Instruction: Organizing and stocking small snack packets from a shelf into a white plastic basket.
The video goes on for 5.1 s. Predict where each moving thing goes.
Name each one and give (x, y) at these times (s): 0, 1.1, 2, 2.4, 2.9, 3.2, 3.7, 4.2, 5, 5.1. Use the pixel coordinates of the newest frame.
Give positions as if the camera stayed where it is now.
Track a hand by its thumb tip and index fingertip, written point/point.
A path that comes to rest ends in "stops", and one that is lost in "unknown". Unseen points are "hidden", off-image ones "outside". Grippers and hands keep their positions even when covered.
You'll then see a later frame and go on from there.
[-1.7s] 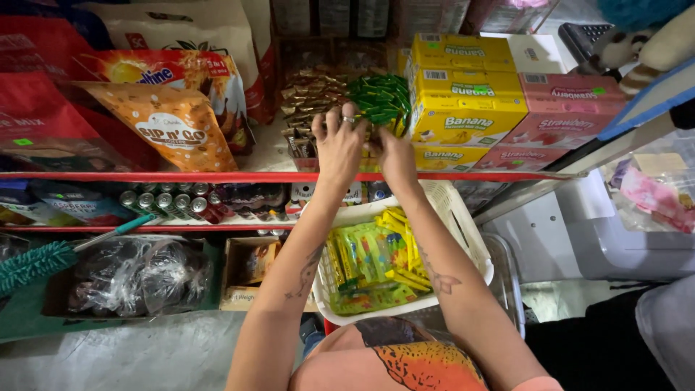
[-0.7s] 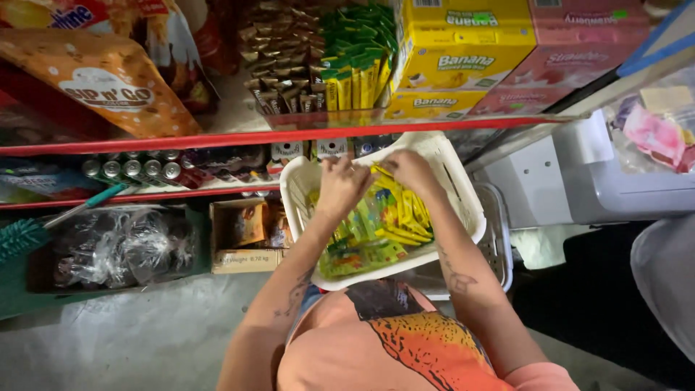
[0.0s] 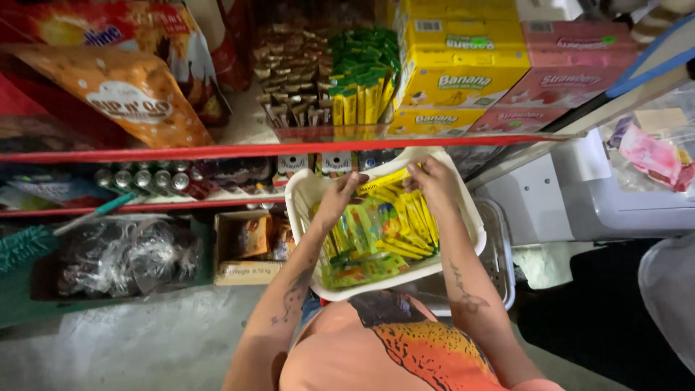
white plastic basket: (383, 223) (383, 223) (383, 223) (383, 223) (383, 223) (383, 223) (376, 223) (404, 214) (413, 222) (413, 222)
yellow stick packet: (384, 180) (367, 107) hidden hidden hidden hidden hidden hidden hidden hidden
yellow stick packet: hidden hidden hidden hidden (387, 184) (393, 191) (326, 200) (387, 194) (385, 176) (389, 177)
left hand: (358, 178)/(364, 179) (358, 107)/(355, 101) (366, 158)/(369, 136) (362, 189)/(365, 182) (364, 181)/(361, 176) (369, 193)/(367, 195) (297, 188)/(311, 190) (352, 180)/(349, 180) (363, 152)/(344, 177) (372, 152)/(345, 171)
right hand: (410, 167)/(409, 166) (365, 117)/(364, 108) (374, 179)/(375, 176) (364, 197)/(363, 188) (402, 179)/(402, 172) (419, 177)/(419, 168) (443, 175)/(454, 182) (471, 165)/(484, 170) (417, 175)/(420, 157) (408, 177)/(412, 157)

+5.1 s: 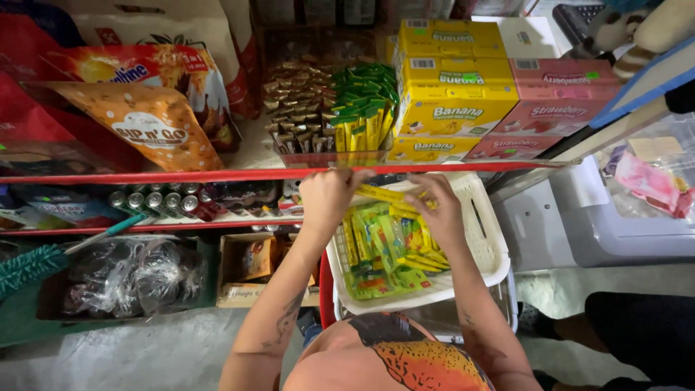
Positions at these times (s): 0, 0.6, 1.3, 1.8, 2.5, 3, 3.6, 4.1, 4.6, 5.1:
yellow stick packet: (389, 197) (380, 128) (381, 130) hidden hidden hidden hidden hidden hidden hidden
yellow stick packet: hidden hidden hidden hidden hidden (417, 196) (380, 149) (366, 148) (373, 146) hidden
left hand: (372, 173)/(346, 190) (377, 114)/(365, 118) (375, 149)/(376, 138) (372, 160)/(374, 146) (374, 175)/(379, 160) (379, 198)/(382, 194) (378, 138)/(387, 126) (352, 139)/(362, 121) (360, 155)/(363, 139) (370, 159)/(366, 152)
right hand: (407, 196)/(411, 178) (385, 129)/(389, 111) (393, 150)/(386, 136) (393, 171)/(383, 141) (401, 218)/(396, 203) (440, 197)/(440, 189) (376, 138)/(383, 132) (370, 161)/(371, 140) (384, 158)/(380, 132) (383, 166)/(376, 142)

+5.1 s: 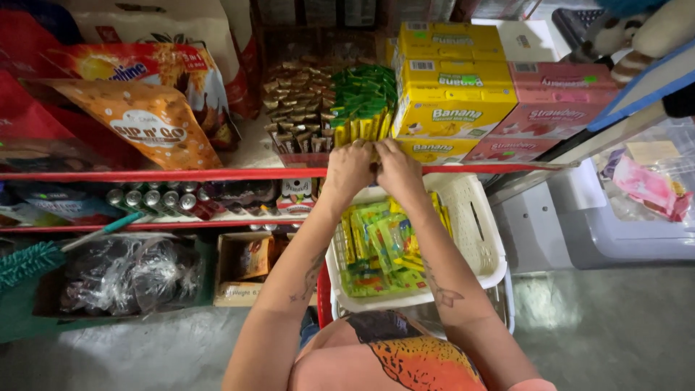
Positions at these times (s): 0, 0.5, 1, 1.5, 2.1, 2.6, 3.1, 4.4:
yellow stick packet: hidden hidden (405, 243) (397, 187) (383, 146) (374, 148) hidden hidden
left hand: (371, 162)/(367, 155) (369, 176)/(373, 159) (374, 223)/(380, 218) (372, 186)/(370, 183) (389, 125)/(384, 121) (373, 134)/(368, 121) (377, 146)/(371, 145) (379, 214)/(381, 207)
right hand: (384, 169)/(376, 145) (392, 193)/(387, 189) (406, 223)/(405, 223) (429, 193)/(426, 191) (387, 141)/(389, 135) (386, 164)/(386, 149) (388, 166)/(383, 143) (400, 219)/(394, 204)

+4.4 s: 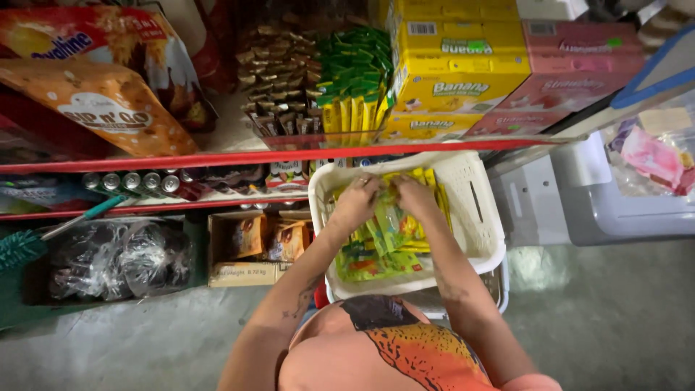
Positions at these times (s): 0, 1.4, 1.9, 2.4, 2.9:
left hand: (381, 194)/(382, 186) (347, 111)/(349, 100) (340, 110)/(349, 88) (347, 146)/(350, 110) (354, 160)/(357, 126)
right hand: (401, 195)/(395, 179) (355, 117)/(359, 110) (374, 121)/(371, 106) (363, 145)/(357, 122) (383, 151)/(374, 140)

